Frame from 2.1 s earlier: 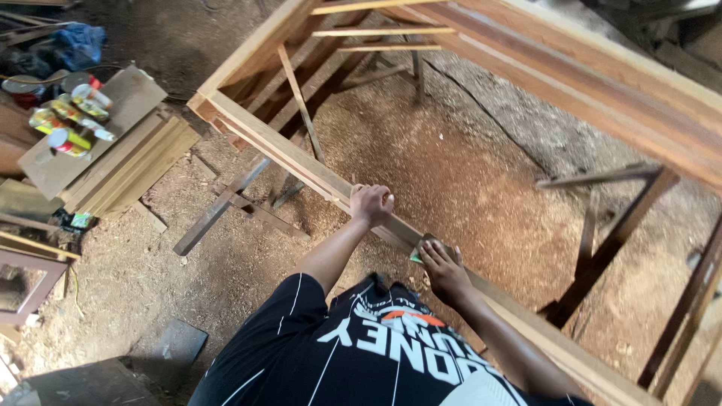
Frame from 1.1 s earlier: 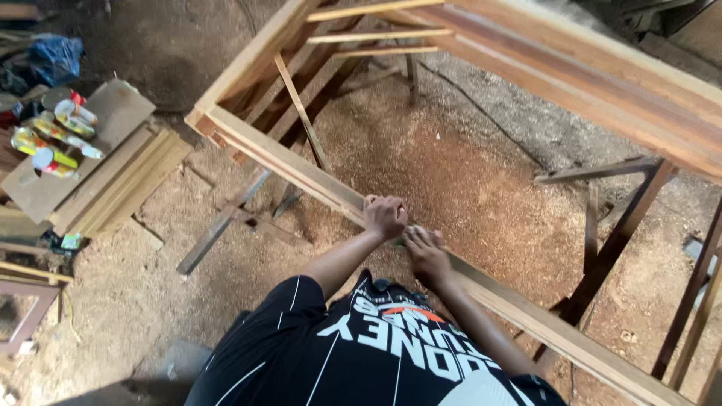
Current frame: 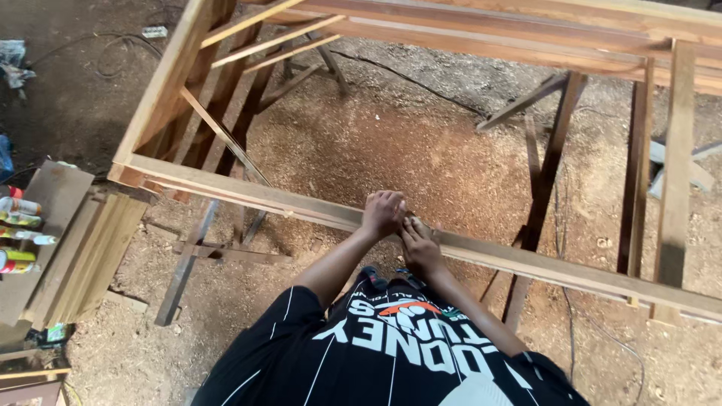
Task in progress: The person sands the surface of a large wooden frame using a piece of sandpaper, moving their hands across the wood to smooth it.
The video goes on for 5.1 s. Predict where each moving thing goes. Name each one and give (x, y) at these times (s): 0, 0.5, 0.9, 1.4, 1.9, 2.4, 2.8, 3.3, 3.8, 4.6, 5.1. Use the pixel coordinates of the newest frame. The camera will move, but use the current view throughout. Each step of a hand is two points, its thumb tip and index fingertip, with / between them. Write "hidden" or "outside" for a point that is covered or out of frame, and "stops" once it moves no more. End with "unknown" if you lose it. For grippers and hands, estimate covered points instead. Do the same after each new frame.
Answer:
green folded sandpaper: (408, 222) (507, 248) (511, 264) (464, 261) (457, 253) (521, 251) (531, 257) (493, 242) (489, 248) (521, 237) (528, 232)
left hand: (403, 200)/(402, 196) (401, 202)/(393, 204) (402, 209)/(392, 211) (399, 221)/(387, 223) (389, 232)/(379, 238) (398, 238)/(388, 241) (391, 245)/(379, 252) (415, 237)/(411, 230) (394, 202)/(383, 202) (384, 191)/(373, 202) (381, 197)/(373, 203)
right hand: (409, 238)/(402, 222) (494, 245)/(490, 238) (500, 274)/(490, 266) (471, 267)/(468, 261) (493, 274)/(480, 259) (520, 261)/(525, 249) (525, 257)/(528, 251) (490, 250)/(491, 248) (483, 256)/(474, 253) (510, 245)/(507, 243) (526, 230)/(525, 226)

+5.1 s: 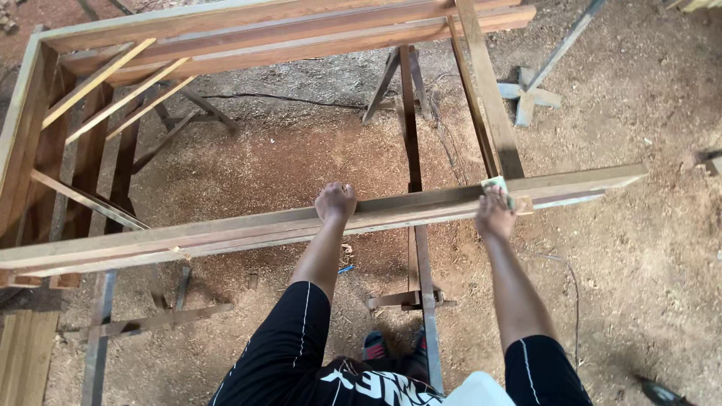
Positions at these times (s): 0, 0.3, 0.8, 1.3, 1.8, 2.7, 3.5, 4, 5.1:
green folded sandpaper: (494, 187) (435, 194) (455, 209) (538, 216) (591, 215) (495, 215) (533, 223) (501, 222) (550, 214)
left hand: (348, 185)/(341, 194) (347, 187)/(339, 194) (337, 198)/(335, 206) (450, 200)/(441, 199) (466, 208)/(458, 213) (459, 208)/(447, 208) (440, 216)/(431, 220) (431, 217)/(422, 220) (511, 199)/(499, 199)
right hand: (493, 186)/(490, 181) (438, 201)/(432, 190) (446, 221)/(450, 207) (540, 222)/(519, 211) (584, 227)/(575, 215) (495, 228)/(491, 217) (535, 233)/(517, 229) (499, 238)/(496, 229) (565, 222)/(549, 213)

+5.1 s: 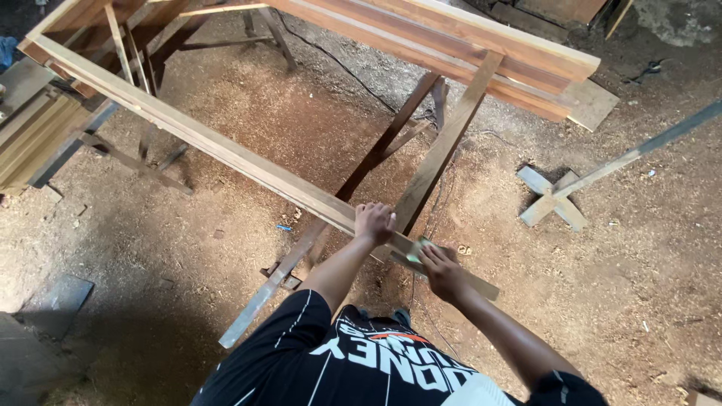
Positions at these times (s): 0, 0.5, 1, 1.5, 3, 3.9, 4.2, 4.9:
green folded sandpaper: (420, 251) (457, 288) (437, 282) (418, 279) (481, 299) (449, 278) (485, 314) (494, 300)
left hand: (393, 216)/(390, 214) (396, 227)/(388, 230) (397, 230)/(390, 235) (397, 248)/(379, 227) (431, 265)/(394, 239) (433, 260)/(396, 236) (442, 273)/(404, 251) (470, 273)/(432, 250)
right hand: (425, 264)/(420, 251) (457, 307)/(453, 290) (441, 300)/(434, 283) (430, 297)/(421, 287) (488, 318)/(477, 303) (458, 296)/(446, 283) (501, 332)/(487, 318) (513, 314)/(493, 304)

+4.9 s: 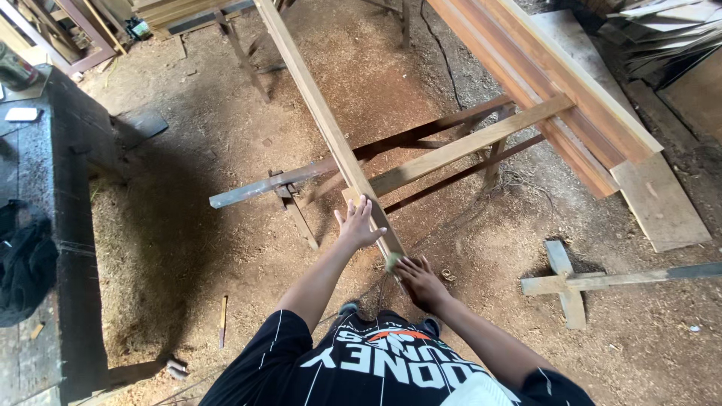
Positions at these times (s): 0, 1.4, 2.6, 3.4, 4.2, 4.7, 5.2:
green folded sandpaper: (396, 264) (526, 184) (655, 115) (652, 113) (644, 99) (653, 64) (646, 33)
left hand: (386, 232)/(368, 201) (495, 189)/(491, 168) (617, 136)/(617, 120) (629, 134)/(622, 130) (698, 121)/(649, 120) (674, 122)/(648, 126) (662, 123)/(648, 132)
right hand: (403, 281)/(394, 268) (525, 207)/(533, 178) (671, 131)/(659, 123) (665, 131)/(645, 126) (666, 108)/(649, 113) (667, 68)/(668, 72) (661, 40)/(652, 55)

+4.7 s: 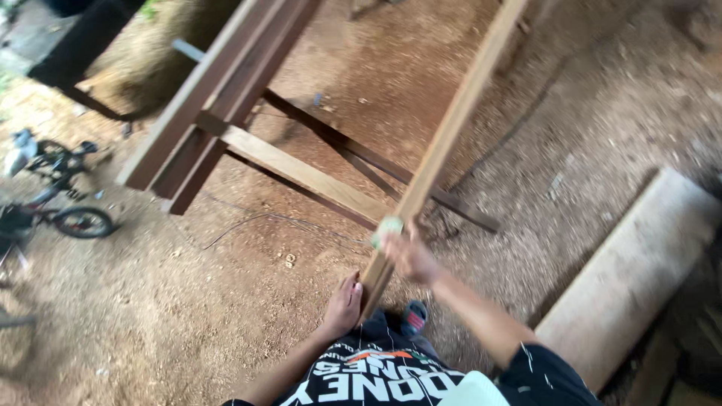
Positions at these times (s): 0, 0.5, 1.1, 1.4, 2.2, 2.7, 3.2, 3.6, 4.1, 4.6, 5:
green folded sandpaper: (387, 232) (413, 207) (411, 194) (420, 181) (421, 184) (401, 213) (384, 244) (371, 280) (383, 242) (396, 210) (422, 160)
left hand: (357, 286)/(355, 271) (361, 280)/(363, 279) (365, 265)/(362, 270) (356, 260)/(356, 269) (350, 260)/(347, 264) (355, 273)/(358, 271) (347, 285)/(355, 275) (336, 291)/(340, 281) (367, 250)/(353, 241) (375, 239)/(372, 245) (374, 241)/(374, 251)
right hand: (391, 246)/(387, 249) (406, 222)/(404, 228) (412, 208)/(401, 209) (426, 189)/(422, 198) (418, 199)/(409, 194) (406, 228)/(399, 229) (393, 256)/(381, 257) (382, 287)/(372, 293) (388, 254)/(378, 254) (406, 218)/(394, 219) (429, 170)/(422, 172)

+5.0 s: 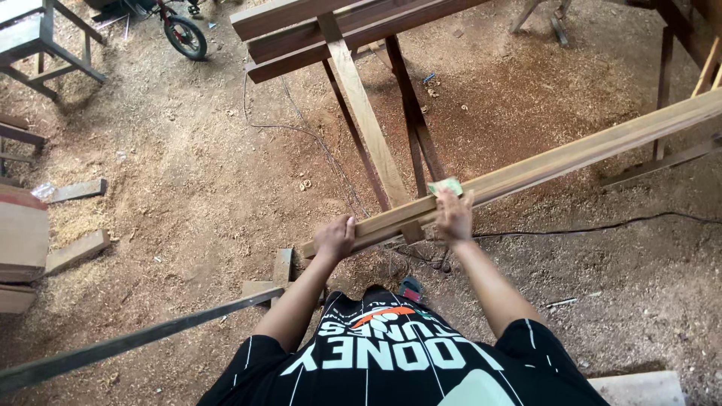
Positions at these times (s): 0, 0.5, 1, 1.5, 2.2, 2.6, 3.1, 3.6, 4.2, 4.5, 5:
green folded sandpaper: (444, 188) (469, 187) (468, 191) (443, 192) (477, 164) (477, 167) (478, 170) (466, 167) (462, 160) (438, 173) (467, 170)
left hand: (352, 219)/(349, 227) (367, 224)/(353, 222) (359, 226)/(345, 220) (352, 220)/(340, 219) (342, 219)/(336, 223) (343, 217)/(336, 226) (353, 217)/(343, 225) (341, 213)/(331, 222) (335, 212)/(325, 220) (336, 210)/(325, 219) (330, 211)/(321, 210)
right hand: (443, 201)/(438, 198) (463, 193)/(457, 191) (464, 197)/(452, 203) (444, 197)/(434, 197) (469, 179)/(459, 170) (478, 187)/(474, 178) (476, 182)/(472, 179) (466, 179)/(456, 168) (455, 173)/(449, 162) (438, 186)/(431, 178) (477, 180)/(463, 179)

